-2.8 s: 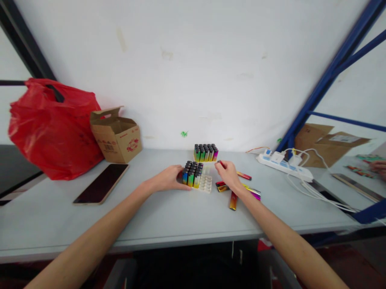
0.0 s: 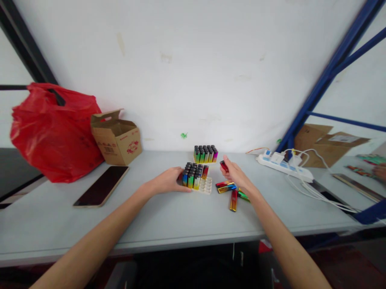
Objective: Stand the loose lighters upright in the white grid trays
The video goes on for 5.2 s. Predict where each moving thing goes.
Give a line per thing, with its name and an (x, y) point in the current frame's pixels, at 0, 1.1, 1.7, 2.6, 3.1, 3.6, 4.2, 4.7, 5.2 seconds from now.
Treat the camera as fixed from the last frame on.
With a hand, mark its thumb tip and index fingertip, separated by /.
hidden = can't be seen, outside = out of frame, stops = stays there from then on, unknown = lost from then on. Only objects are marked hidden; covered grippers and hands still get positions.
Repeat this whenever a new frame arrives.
red and gold lighter: (224, 167) (206, 172) stops
red and gold lighter: (224, 184) hidden hidden (222, 179) (220, 164) (221, 156) (224, 163) (223, 166) (217, 170)
right hand: (221, 159)/(225, 173) (207, 169)/(208, 171) (204, 175)/(208, 174) (222, 181)/(221, 181) (217, 163)/(218, 165) (219, 157)/(216, 162) (220, 156)/(221, 164) (213, 161)/(223, 174) unknown

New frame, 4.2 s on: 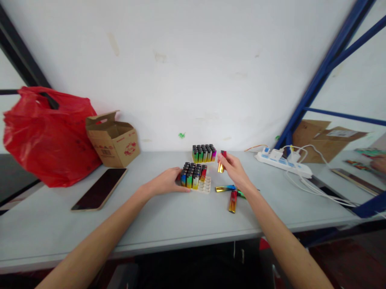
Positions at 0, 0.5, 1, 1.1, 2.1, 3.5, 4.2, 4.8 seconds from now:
red and gold lighter: (222, 162) (221, 165) (215, 170) (214, 171) (204, 177) stops
blue and gold lighter: (225, 189) (225, 189) (225, 189) (225, 189) hidden (221, 164) stops
right hand: (218, 155)/(219, 163) (211, 160)/(222, 173) unknown

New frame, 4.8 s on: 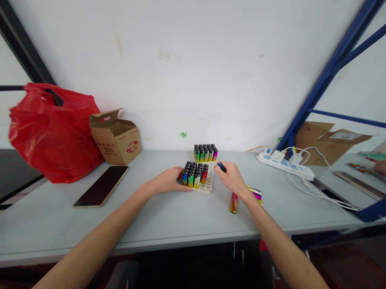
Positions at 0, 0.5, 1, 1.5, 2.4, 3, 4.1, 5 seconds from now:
blue and gold lighter: (222, 167) (215, 173) (205, 179) stops
purple and gold lighter: (255, 195) (255, 195) (255, 195) (255, 195) (245, 185) (242, 188) stops
silver and gold lighter: (255, 191) (255, 191) (255, 191) (255, 191) hidden hidden hidden (238, 174)
green and gold lighter: (247, 196) (247, 196) (247, 196) (247, 196) (237, 186) (238, 188) (233, 180) (232, 182)
red and gold lighter: (233, 202) (233, 202) (233, 202) (233, 202) (233, 202) (233, 202) (226, 179) (225, 180)
right hand: (214, 164)/(222, 174) (209, 168)/(214, 175) (203, 180)/(207, 182) (239, 185)/(237, 176) (237, 196)/(237, 174) (229, 188)/(232, 172) (224, 177)/(228, 172) (240, 179)/(236, 171)

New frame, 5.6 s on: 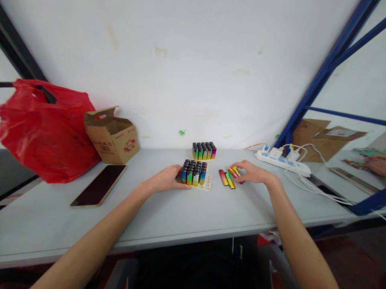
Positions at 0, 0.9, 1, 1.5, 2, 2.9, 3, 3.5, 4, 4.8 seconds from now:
purple and gold lighter: (236, 176) (237, 161) (234, 162) (223, 162) (215, 165) (211, 170) (208, 175) (203, 178) stops
silver and gold lighter: (239, 172) (239, 172) (239, 172) (239, 172) (239, 172) (239, 172) (239, 172) (239, 172) (239, 172) (231, 162)
right hand: (235, 180)/(230, 170) (234, 156)/(230, 159) (232, 156)/(228, 158) (217, 156)/(221, 165) (206, 161)/(214, 172) (204, 169)/(212, 177) (202, 174)/(210, 180) (201, 181)/(207, 185) (205, 184)/(211, 188) (227, 163)/(228, 166)

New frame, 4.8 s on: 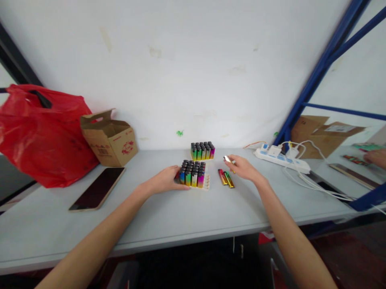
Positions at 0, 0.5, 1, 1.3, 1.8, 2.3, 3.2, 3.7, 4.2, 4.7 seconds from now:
silver and gold lighter: (229, 161) (222, 159) (220, 162) (220, 162) (212, 169) (208, 169) stops
green and gold lighter: (229, 179) (229, 179) (229, 179) hidden hidden hidden (229, 164) (228, 159) (224, 159) (211, 171)
right hand: (226, 163)/(227, 166) (215, 157)/(226, 167) (212, 160)/(222, 170) (214, 162)/(221, 170) (209, 163)/(214, 171) (208, 172)/(210, 174) (225, 161)/(224, 163) (218, 154)/(229, 166) (216, 155)/(218, 165) (209, 169)/(215, 176)

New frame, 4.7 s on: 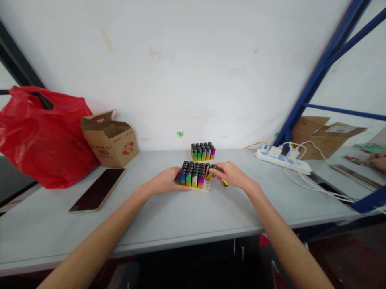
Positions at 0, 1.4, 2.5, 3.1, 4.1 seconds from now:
red and gold lighter: hidden (222, 162) (221, 158) (222, 158) (208, 175)
right hand: (209, 170)/(215, 177) (219, 164)/(220, 157) (215, 155)/(217, 164) (218, 155)/(218, 163) (207, 177)/(217, 184)

